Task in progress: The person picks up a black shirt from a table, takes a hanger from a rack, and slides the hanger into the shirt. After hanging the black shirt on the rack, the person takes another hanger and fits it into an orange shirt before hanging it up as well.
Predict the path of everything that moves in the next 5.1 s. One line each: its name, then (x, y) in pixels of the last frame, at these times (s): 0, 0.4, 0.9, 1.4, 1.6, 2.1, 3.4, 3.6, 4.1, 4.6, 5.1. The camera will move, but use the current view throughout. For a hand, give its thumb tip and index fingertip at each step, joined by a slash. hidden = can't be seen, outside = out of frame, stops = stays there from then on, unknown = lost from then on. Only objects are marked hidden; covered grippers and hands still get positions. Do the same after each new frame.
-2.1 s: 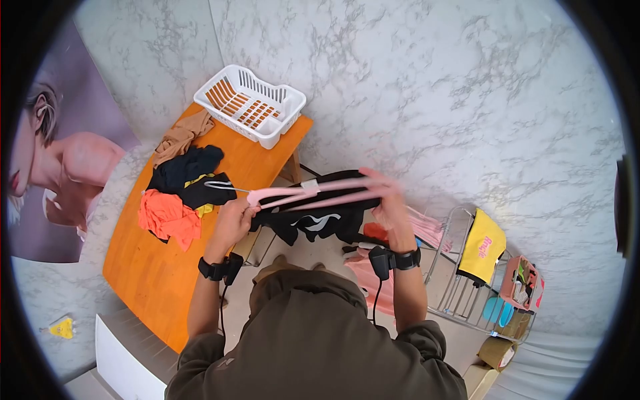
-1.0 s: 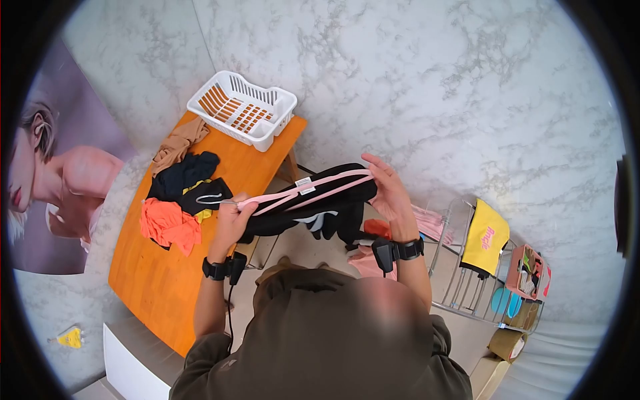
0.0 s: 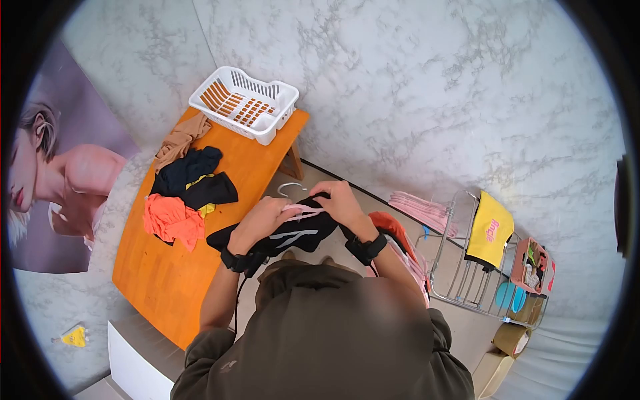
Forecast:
black shirt with white print: (290, 234) (289, 224) (298, 216) (293, 231) (290, 236) (291, 230) (293, 220) (296, 215) (300, 206) (294, 208) (326, 211)
pink hanger: (299, 211) (277, 208) (275, 209) (286, 212) (294, 214) (300, 213) (334, 189) (340, 184) (319, 190) (288, 196) (307, 194)
left hand: (299, 211)/(289, 213) (275, 207)/(269, 211) (269, 207)/(263, 214) (281, 212)/(274, 215) (289, 214)/(281, 217) (296, 219)/(289, 222) (239, 216)/(236, 202) (228, 211)/(227, 203) (239, 198)/(238, 179) (247, 200)/(248, 195) (262, 187)/(263, 182)
right hand: (317, 199)/(313, 191) (341, 207)/(347, 194) (364, 183)/(365, 184) (343, 193)/(345, 185) (323, 211)/(322, 205) (326, 207)/(331, 202) (363, 198)/(363, 193) (369, 194)/(370, 189) (355, 199)/(358, 193) (347, 215)/(349, 202) (383, 226)/(383, 225)

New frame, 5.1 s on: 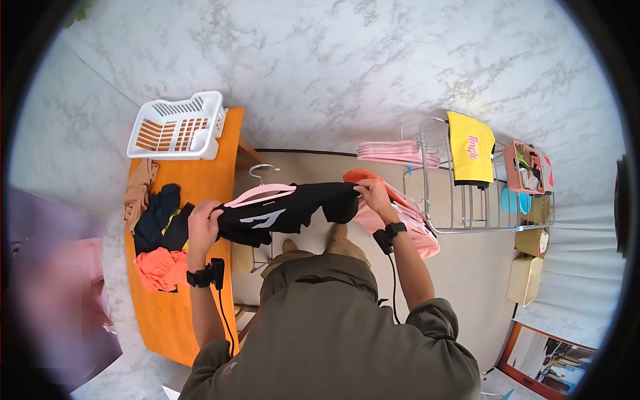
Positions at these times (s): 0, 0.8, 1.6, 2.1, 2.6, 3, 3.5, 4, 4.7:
black shirt with white print: (280, 212) (318, 177) (390, 193) (380, 200) (374, 175) stops
pink hanger: (264, 194) (315, 172) (406, 194) (415, 199) hidden hidden hidden hidden hidden
pink hanger: hidden hidden hidden hidden (401, 159) (404, 159) (370, 167) (285, 190) (171, 292)
left hand: (218, 210)/(216, 205) (278, 180)/(278, 176) (383, 197)/(386, 193) (373, 199)/(379, 192) (290, 238)/(289, 234) (298, 233)/(296, 229) (297, 228)/(294, 225) (249, 231)/(247, 228) (198, 317)/(196, 314)
right hand: (355, 189)/(356, 188) (385, 208)/(382, 203) (404, 219)/(403, 210) (408, 186)/(407, 180) (401, 151)/(399, 155) (406, 154)/(407, 159) (379, 162)/(378, 163) (278, 198)/(278, 198) (180, 275)/(186, 277)

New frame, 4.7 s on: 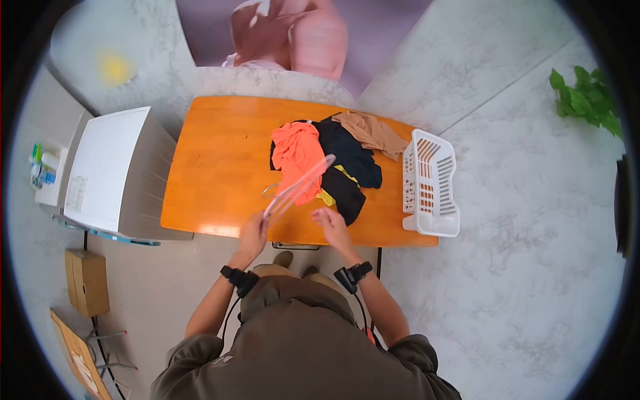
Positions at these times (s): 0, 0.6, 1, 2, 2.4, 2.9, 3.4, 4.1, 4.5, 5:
pink hanger: (295, 190) (218, 229) (216, 236) (206, 230) (204, 222) (265, 166) (402, 236) (426, 356) (422, 368) (424, 359)
orange shirt: (297, 158) (298, 158) (296, 159) (286, 208) (281, 212) (304, 205) (366, 279) (359, 384) (349, 383) (355, 381)
left hand: (265, 221)/(268, 216) (209, 273)/(209, 266) (210, 281)/(210, 273) (201, 273)/(201, 266) (200, 268)/(200, 261) (251, 217)/(255, 206) (354, 275)/(361, 272) (372, 381)/(361, 373) (378, 386)/(358, 381) (364, 379)/(365, 379)
right hand: (320, 212)/(314, 215) (312, 178)/(313, 166) (302, 181)/(301, 177) (297, 176)/(297, 177) (288, 195)/(288, 193) (328, 210)/(337, 203) (364, 294)/(372, 289) (384, 352)/(387, 343) (380, 371)/(375, 361) (362, 393)/(364, 380)

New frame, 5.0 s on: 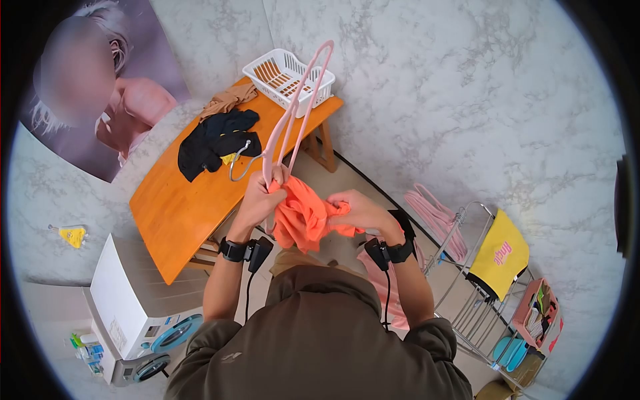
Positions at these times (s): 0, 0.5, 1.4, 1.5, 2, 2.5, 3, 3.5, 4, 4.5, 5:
pink hanger: (294, 122) (289, 124) (296, 127) (295, 126) (282, 109) (253, 106) (225, 130) (224, 132) (177, 120) (245, 121) (270, 144)
orange shirt: (302, 213) (328, 204) (317, 200) (314, 204) (302, 184) (287, 154) (265, 169) (251, 163) (252, 163) (241, 155) (271, 164)
left hand: (285, 195)/(273, 189) (279, 183)/(282, 174) (283, 180)/(277, 161) (283, 180)/(278, 164) (272, 167)/(268, 161) (241, 155)/(240, 147) (219, 162)/(219, 156) (221, 168)/(217, 167) (180, 155)/(194, 147) (238, 160)/(250, 168) (237, 178)/(239, 182)
right hand: (332, 222)/(326, 211) (355, 187)/(347, 183) (350, 190)/(350, 180) (347, 194)/(348, 182) (363, 158)/(356, 147) (344, 116)/(340, 112) (348, 136)/(340, 131) (286, 141)/(280, 117) (260, 150)/(261, 125) (255, 140)/(259, 105) (321, 126)/(324, 100)

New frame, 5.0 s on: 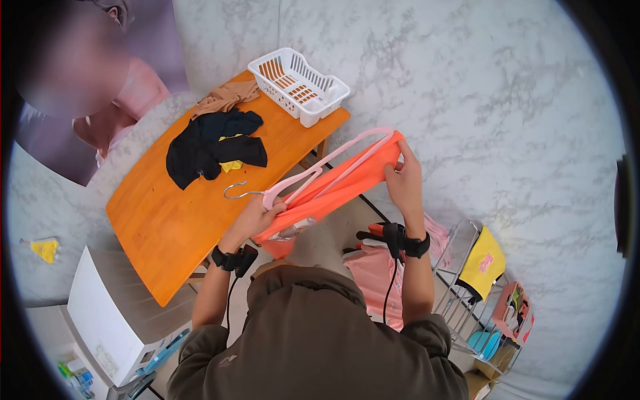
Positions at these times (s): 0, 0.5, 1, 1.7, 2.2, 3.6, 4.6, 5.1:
pink hanger: (322, 170) (312, 158) (317, 181) (310, 194) (312, 200) (298, 197) (278, 190) (274, 191)
orange shirt: (330, 195) (311, 191) (316, 187) (316, 209) (306, 216) (309, 211) (307, 207) (292, 207)
left hand: (283, 206)/(281, 209) (273, 181)/(274, 183) (269, 189)/(270, 189) (271, 208)/(257, 212) (292, 210)/(279, 211) (277, 202)/(266, 204) (254, 196)/(248, 194) (253, 197)/(247, 194)
right hand: (389, 165)/(392, 138) (368, 180)/(363, 157) (372, 173)/(368, 150) (376, 183)/(373, 169) (353, 199)/(348, 188) (333, 215)/(336, 219) (372, 196)/(370, 197) (363, 202)/(361, 200)

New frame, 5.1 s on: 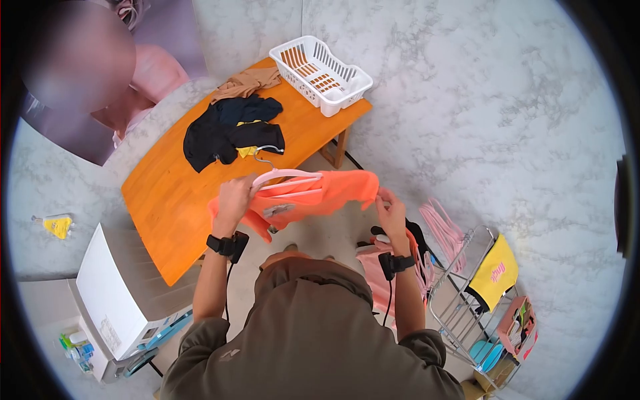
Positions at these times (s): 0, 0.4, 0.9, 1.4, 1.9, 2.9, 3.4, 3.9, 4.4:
pink hanger: (285, 180) (307, 194) (358, 176) (360, 173) (324, 181) (328, 164) (403, 178) (430, 240) (432, 262)
orange shirt: (302, 197) (303, 210) (310, 199) (311, 190) (323, 199) (330, 187) (402, 195) (427, 237) (427, 256)
left hand: (263, 184)/(257, 181) (283, 199)/(274, 191) (238, 184)/(239, 176) (218, 182)/(222, 177) (263, 176)/(265, 172) (273, 148)/(272, 150) (374, 161)/(373, 160) (415, 215)/(414, 214) (420, 238)/(419, 237)
right hand: (376, 198)/(375, 195) (350, 206)/(351, 196) (400, 196)/(402, 189) (411, 195)/(413, 188) (381, 200)/(384, 193) (407, 248)/(419, 239) (414, 256)/(418, 257) (406, 267)/(408, 268) (413, 273)/(414, 271)

